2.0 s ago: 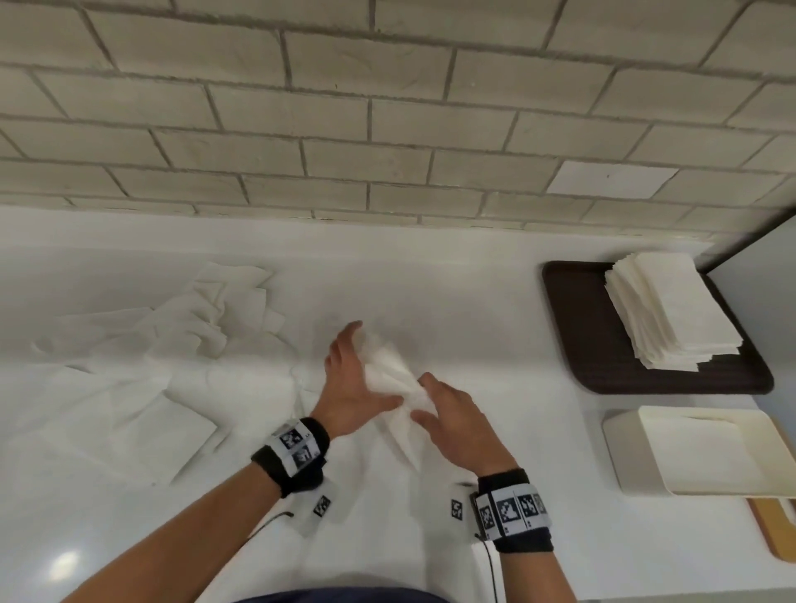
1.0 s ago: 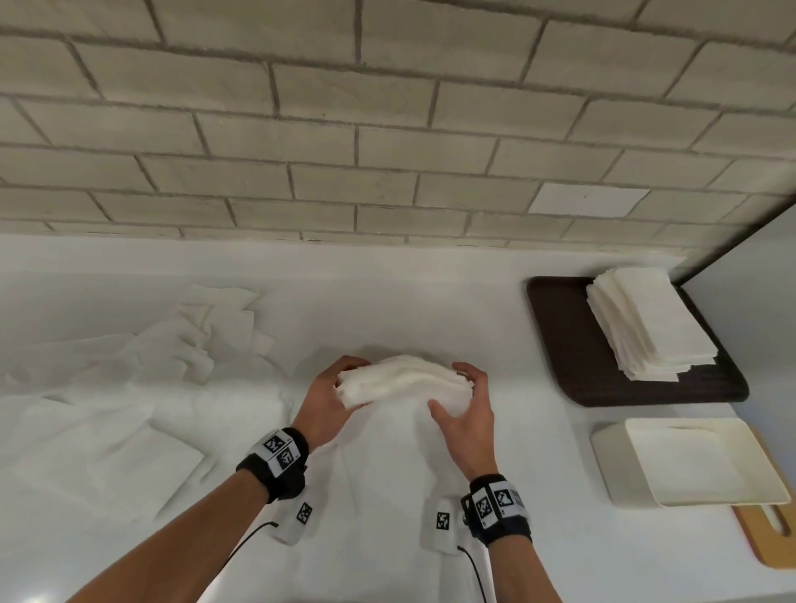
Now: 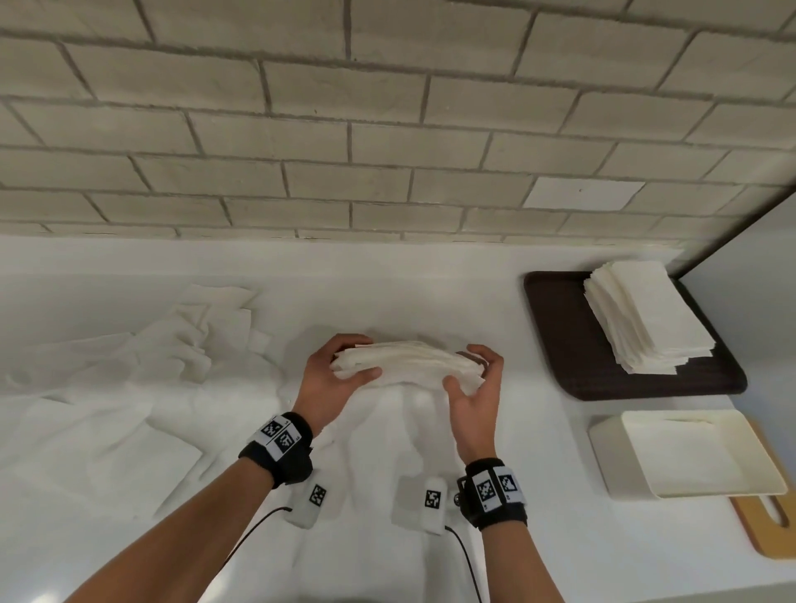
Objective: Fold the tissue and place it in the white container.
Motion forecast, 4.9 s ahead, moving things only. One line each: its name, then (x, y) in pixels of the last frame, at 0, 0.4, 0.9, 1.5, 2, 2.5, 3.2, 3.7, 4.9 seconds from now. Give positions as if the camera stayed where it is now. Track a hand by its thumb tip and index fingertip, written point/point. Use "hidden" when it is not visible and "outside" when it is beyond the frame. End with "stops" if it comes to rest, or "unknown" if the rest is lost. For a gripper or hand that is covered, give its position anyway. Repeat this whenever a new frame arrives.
stack of folded white tissues: (408, 364) (404, 367) (414, 380) (471, 432) (643, 524) (712, 528) (631, 489) (601, 446) (611, 450)
folded white tissue: hidden hidden hidden hidden hidden hidden (693, 443) (687, 457) (744, 463)
left hand: (378, 372)/(367, 347) (384, 390)/(370, 354) (390, 373)/(368, 314) (467, 443)/(467, 404) (638, 494)/(627, 442) (705, 476)/(687, 439) (660, 502)/(633, 431) (617, 448)/(596, 393) (625, 442)/(604, 394)
right hand: (449, 384)/(469, 350) (424, 395)/(442, 359) (423, 365)/(436, 342) (480, 457)/(491, 440) (666, 483)/(691, 473) (722, 446)/(756, 451) (756, 421)/(772, 435) (755, 452)/(780, 463) (668, 449)/(671, 441)

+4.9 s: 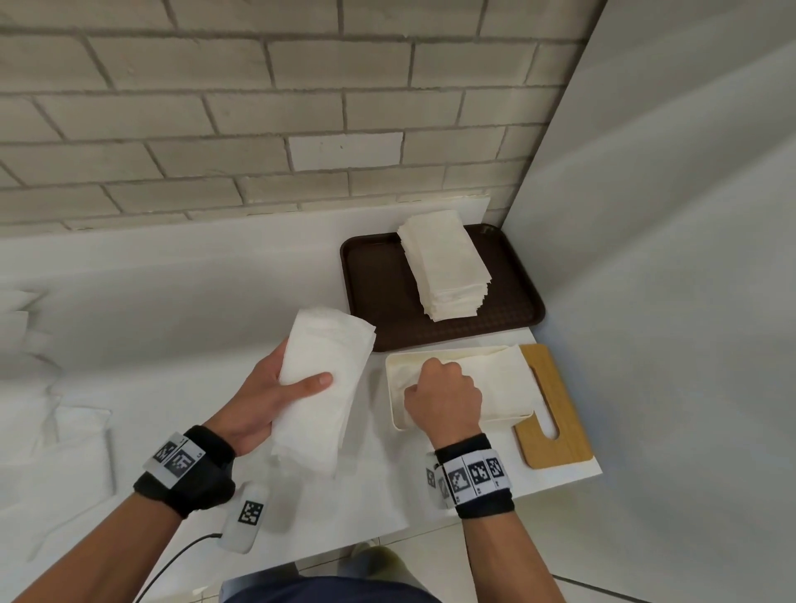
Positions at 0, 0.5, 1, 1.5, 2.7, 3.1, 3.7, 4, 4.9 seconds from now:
stack of folded white tissues: (321, 388) (368, 383) (453, 390) (453, 387) (444, 392) stops
folded white tissue: hidden hidden hidden hidden hidden outside outside outside (15, 451)
folded white tissue: hidden hidden hidden hidden hidden (45, 479) outside hidden hidden
left hand: (329, 378)/(327, 336) (379, 375)/(380, 318) (418, 383)/(423, 355) (428, 405)/(428, 376) (16, 485)/outside outside outside outside (47, 497)/(15, 460)
right hand: (417, 381)/(429, 374) (422, 322)/(427, 310) (501, 390)/(499, 374) (441, 399)/(464, 363) (83, 483)/(74, 465) (54, 515)/(59, 455) outside outside (116, 430)/(143, 416)

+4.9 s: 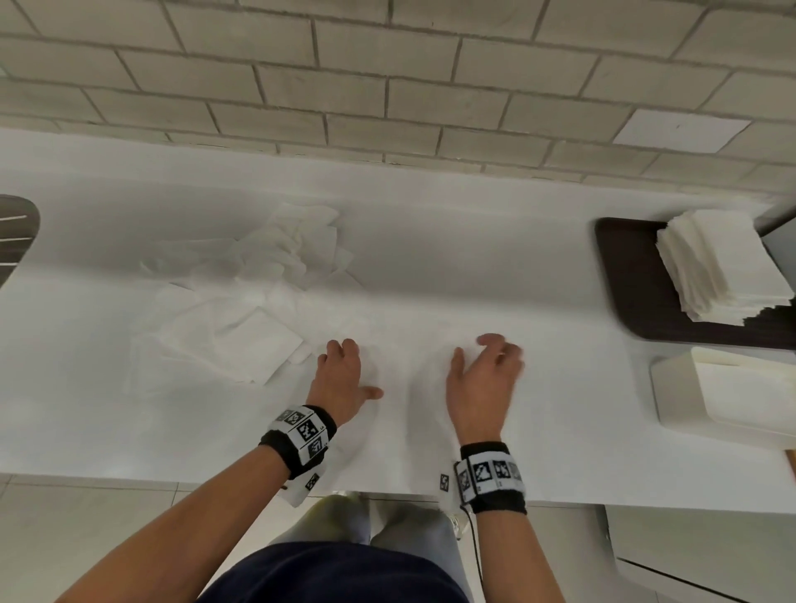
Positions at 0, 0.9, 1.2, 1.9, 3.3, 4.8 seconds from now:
loose white tissue: (348, 311) (347, 303) (409, 299) (383, 337) hidden hidden
small bunch of white tissues: hidden hidden hidden hidden (330, 347) (331, 319)
left hand: (382, 390)/(353, 353) (342, 302)/(329, 284) (406, 298)/(397, 298) (375, 331)/(366, 319) (337, 317)/(329, 311) (296, 292)/(300, 299)
right hand: (456, 352)/(477, 346) (474, 373)/(485, 367) (413, 318)/(420, 311) (470, 360)/(512, 354) (336, 338)/(349, 328) (346, 324)/(346, 309)

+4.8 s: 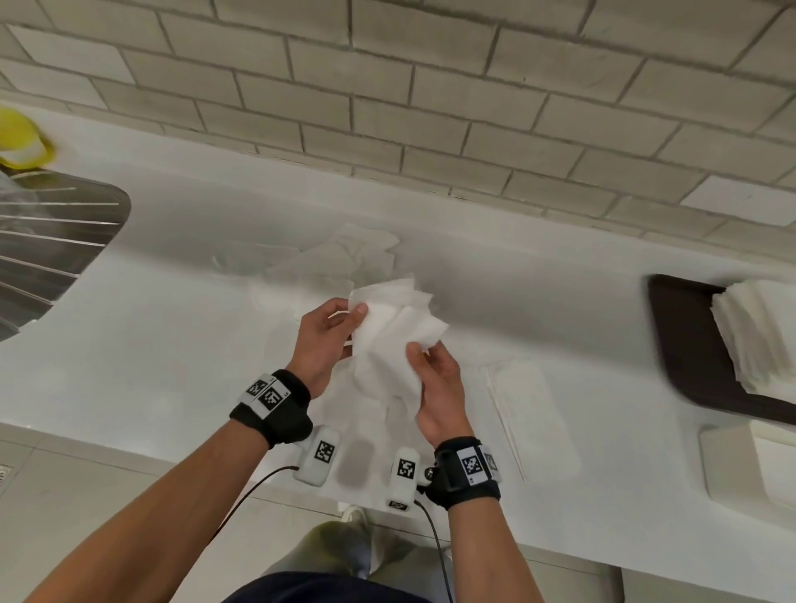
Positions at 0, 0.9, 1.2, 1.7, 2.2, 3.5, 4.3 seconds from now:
small bunch of white tissues: (393, 338) (415, 313) (436, 315) (475, 336) (526, 348) (525, 408) (535, 416)
folded white tissue: hidden hidden hidden hidden hidden (331, 331) (305, 317)
left hand: (364, 308)/(366, 314) (381, 290)/(380, 289) (389, 301)/(391, 299) (425, 293)/(429, 283) (462, 306)/(489, 307) (355, 355)/(303, 334) (300, 320)/(297, 317)
right hand: (409, 345)/(407, 330) (446, 292)/(451, 300) (469, 313)/(490, 324) (496, 307)/(502, 314) (566, 330)/(552, 338) (555, 408)/(559, 423) (380, 371)/(404, 367)

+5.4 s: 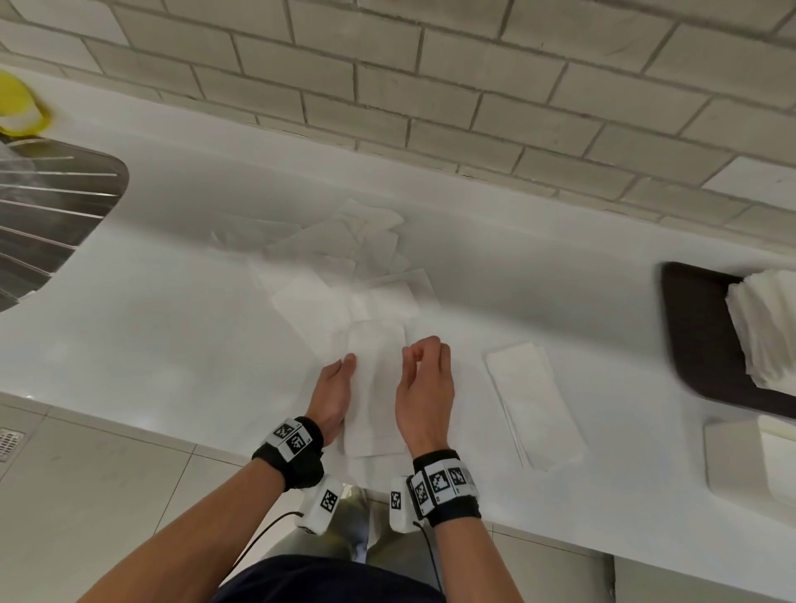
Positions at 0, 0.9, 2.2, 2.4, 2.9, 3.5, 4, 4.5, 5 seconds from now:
folded white tissue: (374, 388) (394, 374) (523, 391) (534, 403) stops
stack of folded white tissues: hidden hidden (379, 325) (379, 325) (336, 325) (353, 362) (352, 374) (351, 347) (352, 360)
left hand: (350, 355)/(373, 361) (361, 353)/(385, 356) (335, 324)/(362, 303) (336, 326)/(354, 306) (339, 306)/(325, 308) (338, 333)/(355, 338) (340, 330)/(331, 337) (346, 329)/(352, 328) (341, 301)/(364, 321)
right hand: (413, 350)/(414, 358) (424, 336)/(427, 345) (544, 392)/(568, 388) (447, 318)/(458, 321) (404, 233)/(416, 237) (375, 383)/(376, 360) (401, 299)/(441, 297) (390, 301)/(383, 282) (390, 384)/(371, 382)

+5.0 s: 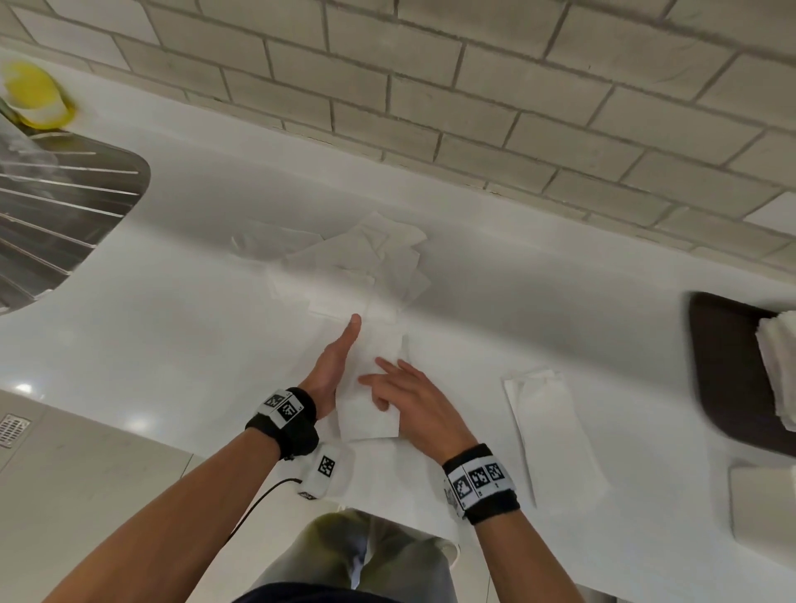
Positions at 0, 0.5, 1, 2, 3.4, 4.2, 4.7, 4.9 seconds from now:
stack of folded white tissues: (371, 383) (466, 350) (572, 416) (628, 487) (591, 511) (652, 533) outside outside
left hand: (362, 320)/(384, 341) (462, 332)/(453, 317) (573, 386)/(552, 370) (593, 470)/(586, 461) (539, 453)/(523, 450) (668, 500)/(647, 476) outside/(795, 468) outside
right hand: (408, 409)/(389, 408) (457, 372)/(469, 357) (580, 426)/(587, 424) (659, 515)/(670, 492) (638, 525)/(647, 520) (712, 531)/(669, 510) outside outside

